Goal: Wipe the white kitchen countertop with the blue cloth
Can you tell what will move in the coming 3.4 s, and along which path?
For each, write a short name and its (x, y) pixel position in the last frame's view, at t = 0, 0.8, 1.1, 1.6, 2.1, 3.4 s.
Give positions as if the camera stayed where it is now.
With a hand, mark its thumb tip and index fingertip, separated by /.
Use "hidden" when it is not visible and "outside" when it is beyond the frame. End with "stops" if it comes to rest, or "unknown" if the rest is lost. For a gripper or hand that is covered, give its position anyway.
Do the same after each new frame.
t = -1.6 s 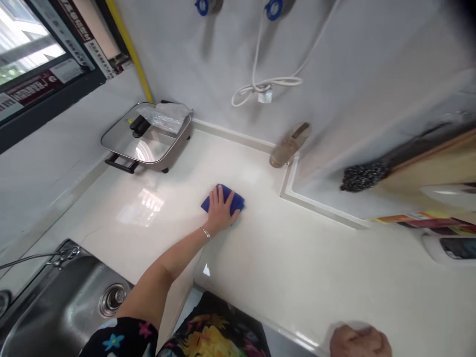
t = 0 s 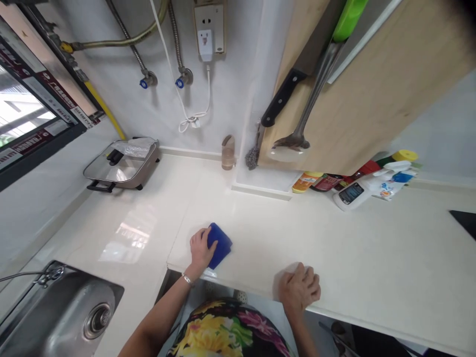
blue cloth: (216, 245) (214, 247) (219, 235) (255, 218) (260, 238) (331, 246)
left hand: (212, 239)/(209, 227) (207, 234)/(210, 225) (208, 223)/(208, 218) (232, 203)/(239, 199) (238, 224)/(239, 222) (184, 236)/(172, 229)
right hand: (291, 275)/(301, 264) (291, 273)/(300, 263) (288, 274)/(296, 262) (285, 262)/(274, 248) (284, 247)/(280, 243) (314, 237)/(321, 227)

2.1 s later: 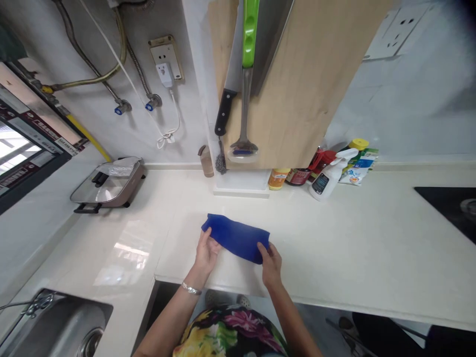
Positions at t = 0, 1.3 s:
blue cloth: (236, 238) (309, 237)
left hand: (212, 226)/(214, 225) (169, 246)/(158, 241)
right hand: (259, 243)/(258, 240) (293, 231)/(299, 221)

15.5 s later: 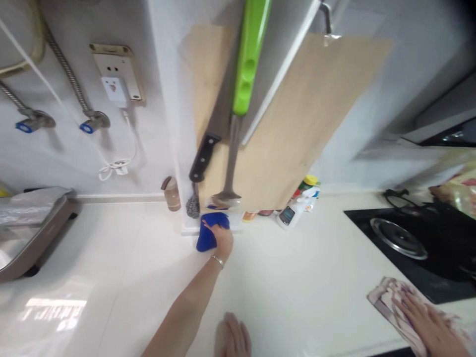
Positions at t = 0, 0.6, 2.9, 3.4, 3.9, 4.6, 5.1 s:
blue cloth: (212, 230) (226, 230) (180, 215) (179, 215) (177, 243) (219, 308) (220, 322)
left hand: (226, 231)/(227, 224) (231, 238)/(243, 233) (186, 204)/(186, 202) (186, 205)/(186, 203) (191, 246)/(189, 234) (206, 292)/(210, 272) (195, 311)/(195, 305)

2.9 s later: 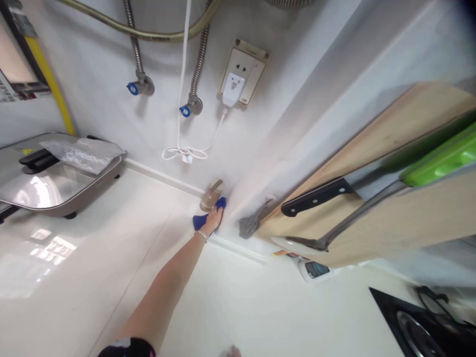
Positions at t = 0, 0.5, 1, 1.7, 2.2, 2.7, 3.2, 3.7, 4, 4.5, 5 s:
blue cloth: (209, 215) (209, 215) (201, 243) (229, 334) (232, 354) (224, 332) (208, 323) (279, 336) (283, 293) (287, 272) (303, 323)
left hand: (221, 207)/(218, 204) (221, 209)/(218, 206) (215, 253)/(213, 239) (220, 310)/(229, 291) (213, 331)/(212, 322) (197, 290)/(201, 279) (146, 262)/(142, 245) (149, 265)/(144, 245) (150, 262)/(144, 244) stops

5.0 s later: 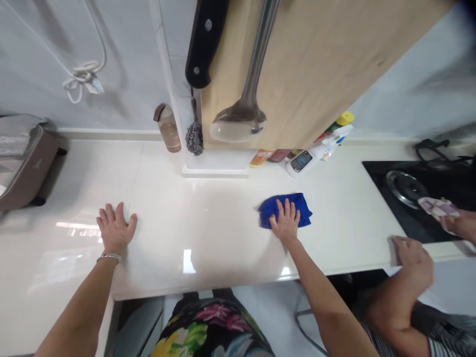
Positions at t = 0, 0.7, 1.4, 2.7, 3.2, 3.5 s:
blue cloth: (285, 211) (250, 274) (133, 279) (264, 272) (189, 218) (164, 197)
left hand: (133, 215)/(120, 204) (71, 267)/(62, 252) (29, 307)/(12, 296) (16, 315)/(8, 302) (45, 313)/(18, 313) (45, 313)/(18, 314)
right hand: (275, 221)/(281, 207) (237, 274)/(248, 257) (124, 299)/(124, 271) (252, 271)/(257, 252) (181, 224)/(183, 208) (160, 207)/(156, 193)

